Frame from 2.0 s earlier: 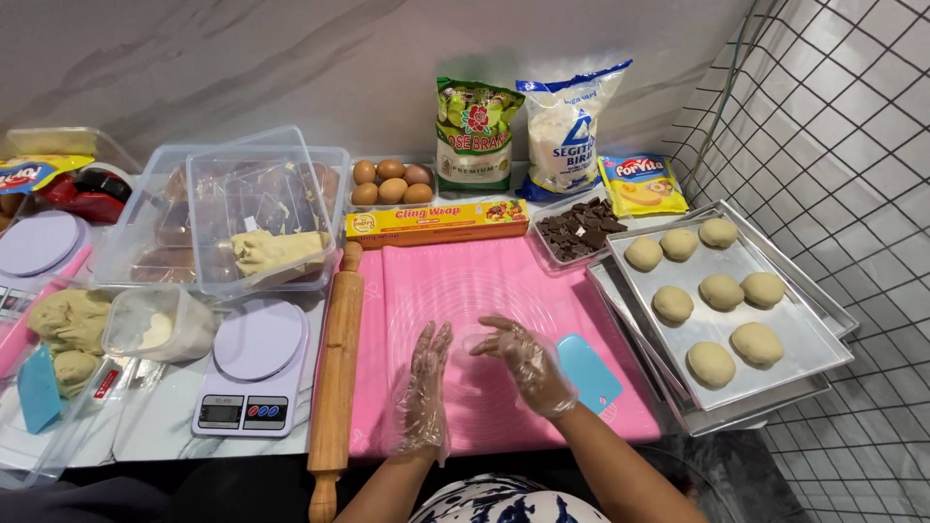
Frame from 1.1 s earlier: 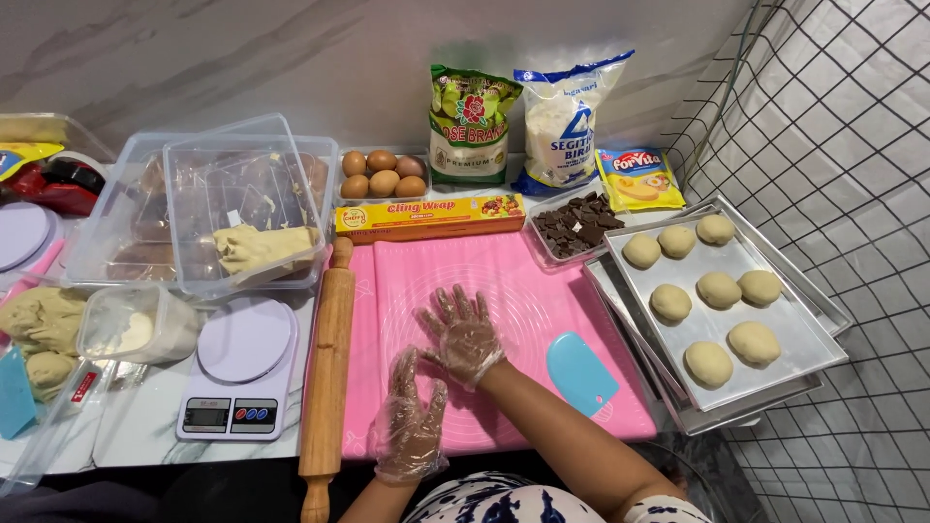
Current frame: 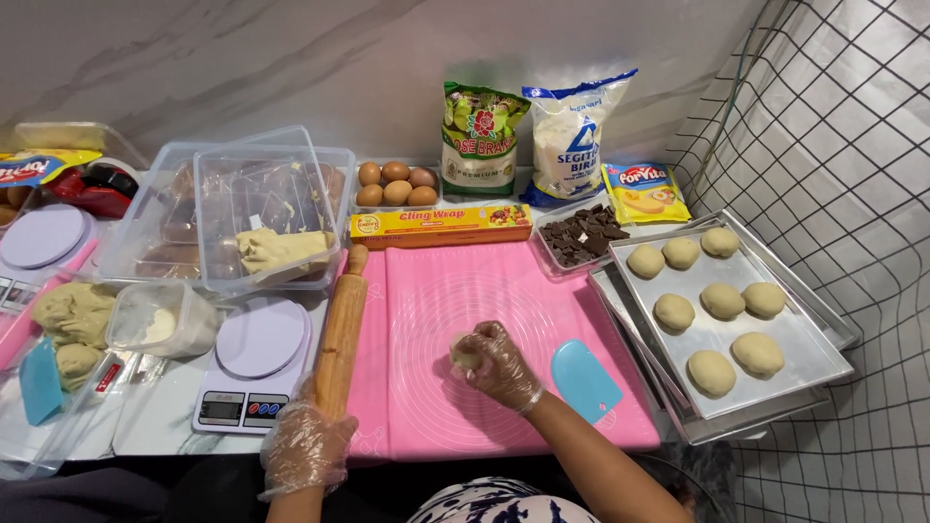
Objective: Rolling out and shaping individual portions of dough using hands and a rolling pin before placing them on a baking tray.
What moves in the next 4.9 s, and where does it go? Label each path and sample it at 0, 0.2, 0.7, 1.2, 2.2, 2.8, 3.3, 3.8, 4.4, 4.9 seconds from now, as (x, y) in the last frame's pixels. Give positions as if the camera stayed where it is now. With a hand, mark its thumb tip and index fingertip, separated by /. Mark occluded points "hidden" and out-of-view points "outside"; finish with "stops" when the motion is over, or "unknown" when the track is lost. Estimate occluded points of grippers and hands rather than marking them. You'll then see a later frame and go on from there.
wooden rolling pin: (336, 359) (343, 359) (466, 353) (456, 358) (438, 314) (444, 348) (449, 374) (444, 332) (444, 326) (451, 369)
small portion of pale dough: (466, 356) (457, 345) (446, 347) stops
left hand: (349, 421)/(308, 374) (342, 440)/(309, 375) (432, 408)/(434, 348) (428, 392)/(428, 354) (411, 276)/(404, 283) (420, 333)/(406, 301) (430, 388)/(409, 338) (421, 295)/(400, 262) (424, 285)/(399, 244) (436, 386)/(411, 327)
right hand: (480, 346)/(469, 340) (460, 362)/(468, 312) (476, 339)/(476, 312) (475, 330)/(484, 323) (444, 248)/(468, 265) (452, 322)/(463, 291) (470, 367)/(474, 324) (447, 292)/(454, 270) (445, 287)/(459, 253) (453, 383)/(466, 323)

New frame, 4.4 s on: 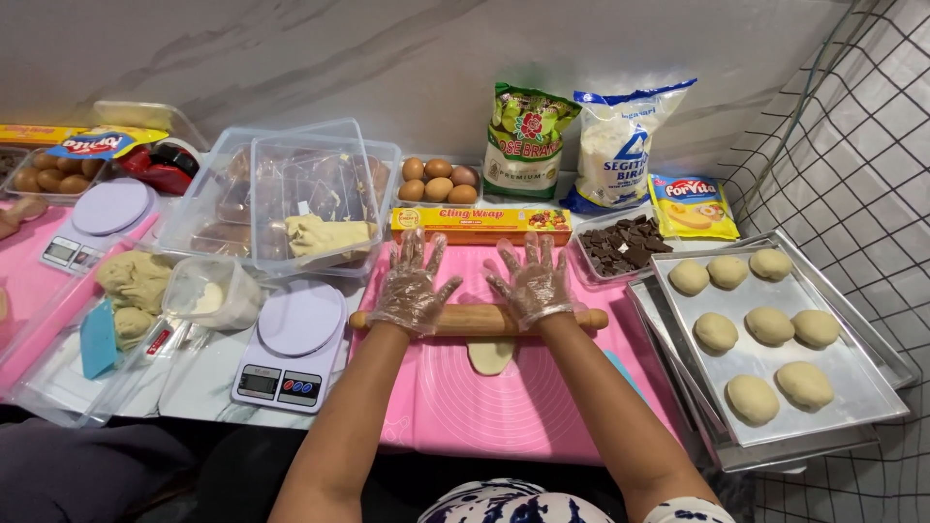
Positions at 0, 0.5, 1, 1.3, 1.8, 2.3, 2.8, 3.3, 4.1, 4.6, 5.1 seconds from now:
wooden rolling pin: (478, 320) (482, 362) (479, 340) (480, 316) (480, 318) (482, 361) (483, 339) (483, 304) (484, 370) (484, 331) (482, 302)
left hand: (462, 277)/(440, 236) (466, 378)/(446, 318) (467, 324)/(445, 280) (464, 274)/(440, 232) (473, 279)/(445, 245) (474, 396)/(459, 331) (466, 344)/(455, 292) (470, 255)/(451, 216) (470, 415)/(455, 354) (472, 326)/(450, 277) (473, 259)/(441, 215)
right hand: (483, 281)/(498, 249) (484, 376)/(502, 318) (483, 331)/(496, 288) (483, 274)/(501, 240) (487, 275)/(507, 240) (487, 386)/(504, 325) (488, 343)/(503, 294) (488, 256)/(509, 226) (491, 428)/(511, 363) (486, 336)/(500, 290) (481, 261)/(509, 231)

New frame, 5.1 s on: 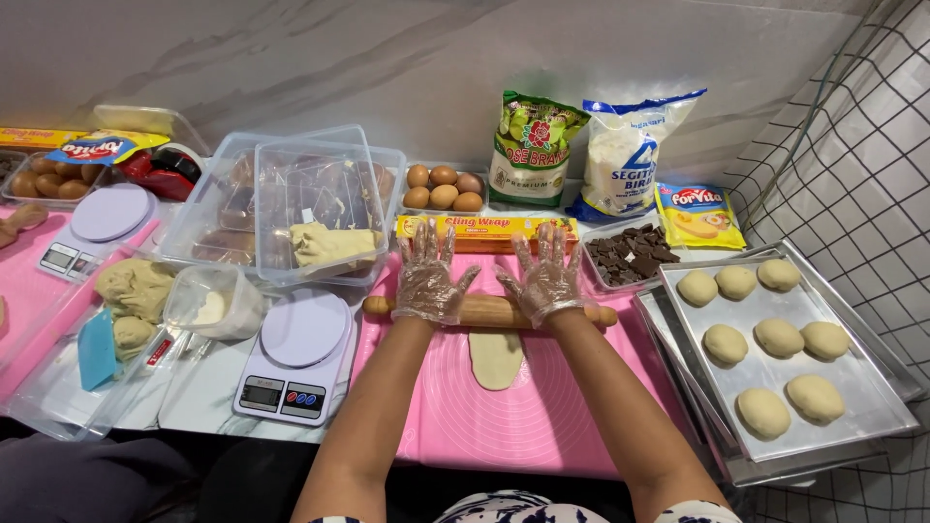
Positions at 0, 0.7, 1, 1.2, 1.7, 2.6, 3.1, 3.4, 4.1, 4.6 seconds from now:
wooden rolling pin: (490, 311) (492, 365) (490, 379) (487, 380) (439, 367) (378, 356) (369, 348) stops
left hand: (481, 267)/(448, 222) (479, 391)/(457, 332) (466, 419)/(451, 362) (454, 411)/(442, 370) (422, 439)/(392, 398) (389, 456)/(377, 391) (368, 448)/(363, 387) (375, 398)/(352, 368) stops
right hand: (489, 269)/(517, 238) (498, 410)/(511, 348) (511, 438)/(519, 376) (542, 397)/(520, 389) (600, 354)/(605, 333) (667, 227)/(666, 217) (648, 241)/(653, 233) (643, 239)/(649, 235) (649, 229)/(648, 234) (623, 233)/(637, 237)

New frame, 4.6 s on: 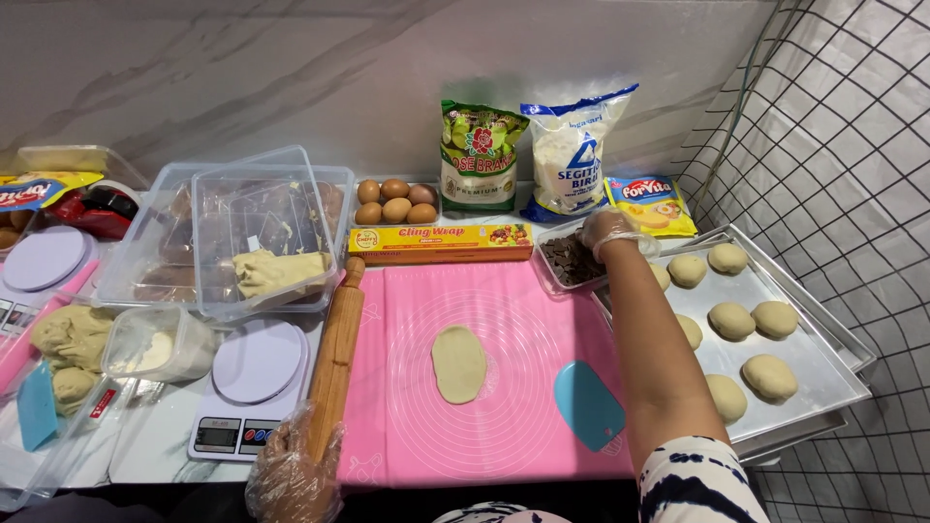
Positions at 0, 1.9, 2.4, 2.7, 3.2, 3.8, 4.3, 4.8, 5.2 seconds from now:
left hand: (338, 431)/(310, 403) (423, 380)/(435, 357) (463, 371)/(457, 365) (468, 373)/(460, 362) (473, 372)/(458, 352) (458, 363)/(440, 339) (452, 377)/(463, 361) (461, 370)/(460, 353) (457, 379)/(464, 363)
right hand: (578, 233)/(592, 235) (471, 371)/(466, 352) (471, 375)/(473, 354) (470, 377)/(472, 355) (481, 344)/(479, 331) (459, 348)/(461, 339) (474, 368)/(472, 358) (481, 375)/(480, 352) (470, 361)/(472, 353)

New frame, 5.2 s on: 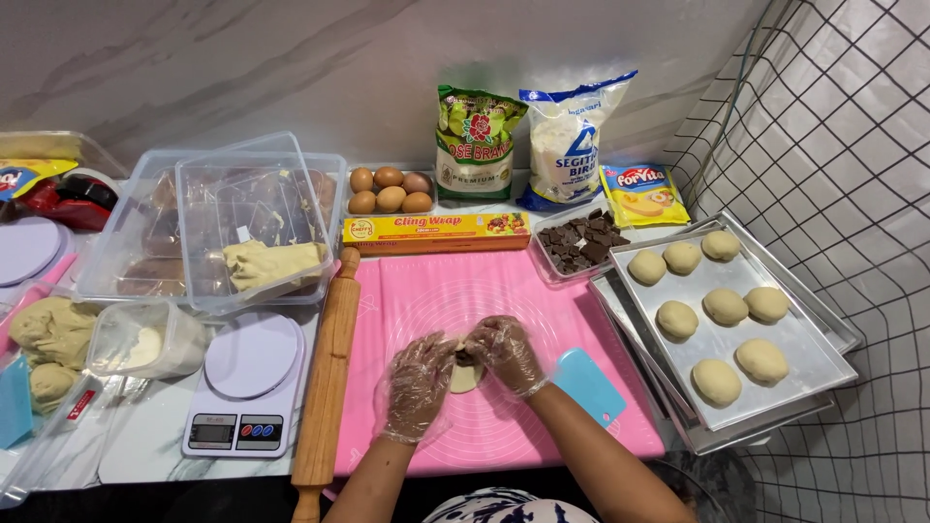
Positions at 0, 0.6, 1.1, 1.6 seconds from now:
left hand: (454, 368)/(460, 352) (464, 368)/(459, 348) (465, 372)/(457, 351) (466, 353)/(456, 332)

